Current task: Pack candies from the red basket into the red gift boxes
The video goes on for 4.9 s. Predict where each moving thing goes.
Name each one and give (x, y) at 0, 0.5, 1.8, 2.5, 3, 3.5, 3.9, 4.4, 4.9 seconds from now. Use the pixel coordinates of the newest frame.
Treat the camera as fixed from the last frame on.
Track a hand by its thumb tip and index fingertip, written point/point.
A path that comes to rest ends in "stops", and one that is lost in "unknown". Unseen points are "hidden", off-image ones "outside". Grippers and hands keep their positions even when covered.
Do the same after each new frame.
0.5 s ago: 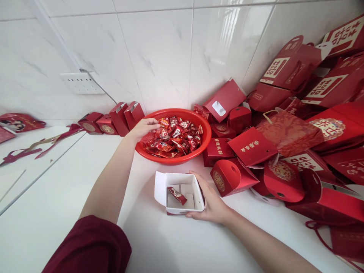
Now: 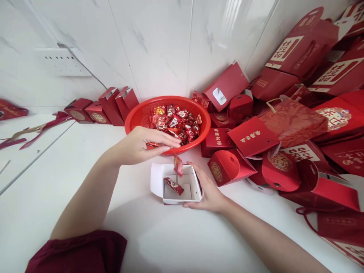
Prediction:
small red gift box with gold emblem: (178, 185) (177, 185) hidden (182, 188) (177, 182) (175, 184) (173, 185) (175, 184) (172, 191)
red candy packet with white and gold print: (178, 165) (172, 184) stops
small red wrapped candy: hidden hidden hidden hidden hidden hidden hidden (170, 132) (162, 195)
left hand: (170, 150)/(177, 147) (156, 117)/(154, 116) (157, 105)/(153, 109) (183, 203)/(194, 169) (176, 198)/(187, 161) (177, 201)/(187, 166) (175, 202)/(185, 173) (174, 202)/(187, 169) (163, 189)/(169, 178)

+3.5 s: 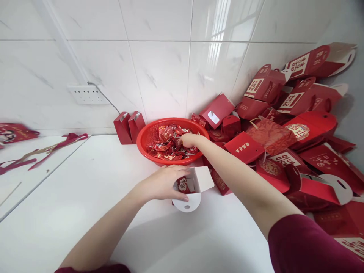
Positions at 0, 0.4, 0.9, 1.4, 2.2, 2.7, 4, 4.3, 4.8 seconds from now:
small red gift box with gold emblem: (188, 188) (185, 190) (188, 190) (190, 192) (190, 189) (191, 189) (168, 186) (123, 168) (88, 137)
small red wrapped candy: hidden hidden (180, 145) (180, 195) hidden hidden hidden hidden hidden
left hand: (192, 202)/(196, 173) (190, 204)/(195, 179) (189, 205)/(197, 176) (181, 189)/(184, 182) (177, 211)/(187, 184) (180, 189)/(174, 181) (168, 188)/(161, 171) (124, 163)/(116, 157) (101, 139)/(74, 144)
right hand: (179, 149)/(179, 146) (172, 158)/(172, 154) (181, 147)/(177, 145) (211, 180)/(204, 184) (207, 219)/(196, 185) (197, 188)/(198, 179) (193, 202)/(196, 209) (178, 230)/(182, 236) (178, 223)/(177, 226)

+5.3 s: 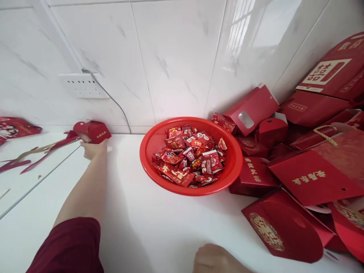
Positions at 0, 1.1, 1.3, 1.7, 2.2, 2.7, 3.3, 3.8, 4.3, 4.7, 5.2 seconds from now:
small red gift box with gold emblem: (94, 132) (89, 139) stops
small red gift box with gold lettering and emblem: (313, 178) (313, 178) (316, 175) (301, 168) (341, 141) (224, 248) (230, 251) (225, 246) (228, 244) (228, 251) (224, 243)
left hand: (110, 137)/(99, 139) (154, 193)/(138, 201) outside/(200, 245) outside/(204, 221) outside/(204, 226) (225, 269)/(196, 248) (252, 271)/outside outside (210, 268)/outside (204, 265)/(201, 271) outside/(204, 269)
right hand: outside (339, 207)/(338, 201) outside/(341, 172) (344, 183)/(327, 147) outside (262, 232)/(246, 215) (248, 217)/(252, 217) (243, 220)/(250, 228) (241, 227)/(242, 225) (268, 263)/outside (253, 272)/outside

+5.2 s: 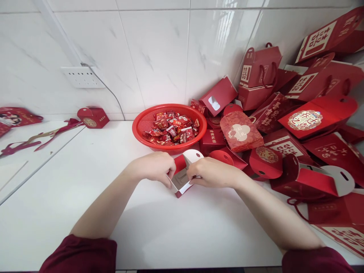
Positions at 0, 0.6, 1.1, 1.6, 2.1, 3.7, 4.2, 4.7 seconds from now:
small red gift box with gold lettering and emblem: (184, 176) (185, 181) (185, 183) (182, 182) (183, 181) (164, 178) stops
left hand: (172, 186)/(167, 181) (179, 156)/(181, 159) (184, 170)/(176, 164) (186, 162)/(174, 171) (174, 165)/(169, 173) unknown
right hand: (193, 180)/(194, 185) (198, 194)/(197, 199) (200, 196)/(201, 202) unknown

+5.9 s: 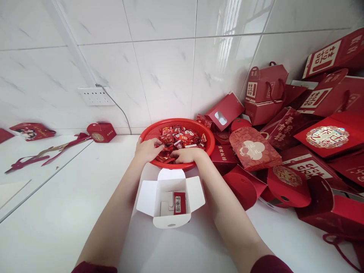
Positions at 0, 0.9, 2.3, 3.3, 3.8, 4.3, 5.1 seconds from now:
small red wrapped candy: hidden (171, 157) (162, 215) (162, 215) (162, 215) hidden hidden
red candy with white circle pattern: hidden hidden hidden (178, 149) (175, 150) (174, 211) hidden
red and white wrapped candy: hidden hidden hidden (194, 147) (193, 146) (166, 211) hidden
left hand: (164, 145)/(162, 145) (164, 146)/(163, 149) (160, 147)/(163, 146) (178, 148)/(182, 148) (173, 144)/(176, 143) (139, 165)/(146, 158) (162, 198)/(166, 180)
right hand: (176, 163)/(171, 162) (175, 164)/(169, 160) (194, 145)/(192, 150) (204, 145)/(203, 147) (201, 144)/(203, 147) (199, 146)/(194, 152) (194, 236)/(174, 196)

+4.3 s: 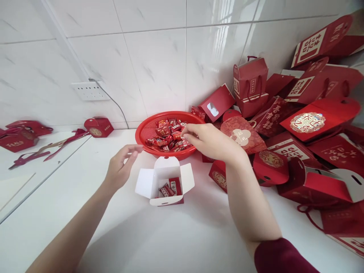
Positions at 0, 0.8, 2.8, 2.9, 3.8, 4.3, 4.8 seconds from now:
small red gift box with gold lettering and emblem: (167, 184) (166, 184) (93, 138) (94, 138) (91, 127) stops
red floral gift box with rope handle: (242, 135) (242, 135) (242, 135) (242, 135) (242, 135) (239, 128) (224, 134)
left hand: (136, 154)/(142, 148) (158, 182)/(161, 168) (95, 132)/(93, 133) (96, 133)/(92, 134) (139, 126)/(136, 110) (178, 153)/(185, 141) (177, 151)/(177, 122)
right hand: (189, 134)/(185, 141) (184, 208)/(168, 179) (151, 203)/(150, 205) (151, 203)/(151, 205) (163, 166)/(164, 165) (223, 130)/(233, 110) (236, 134)/(262, 71)

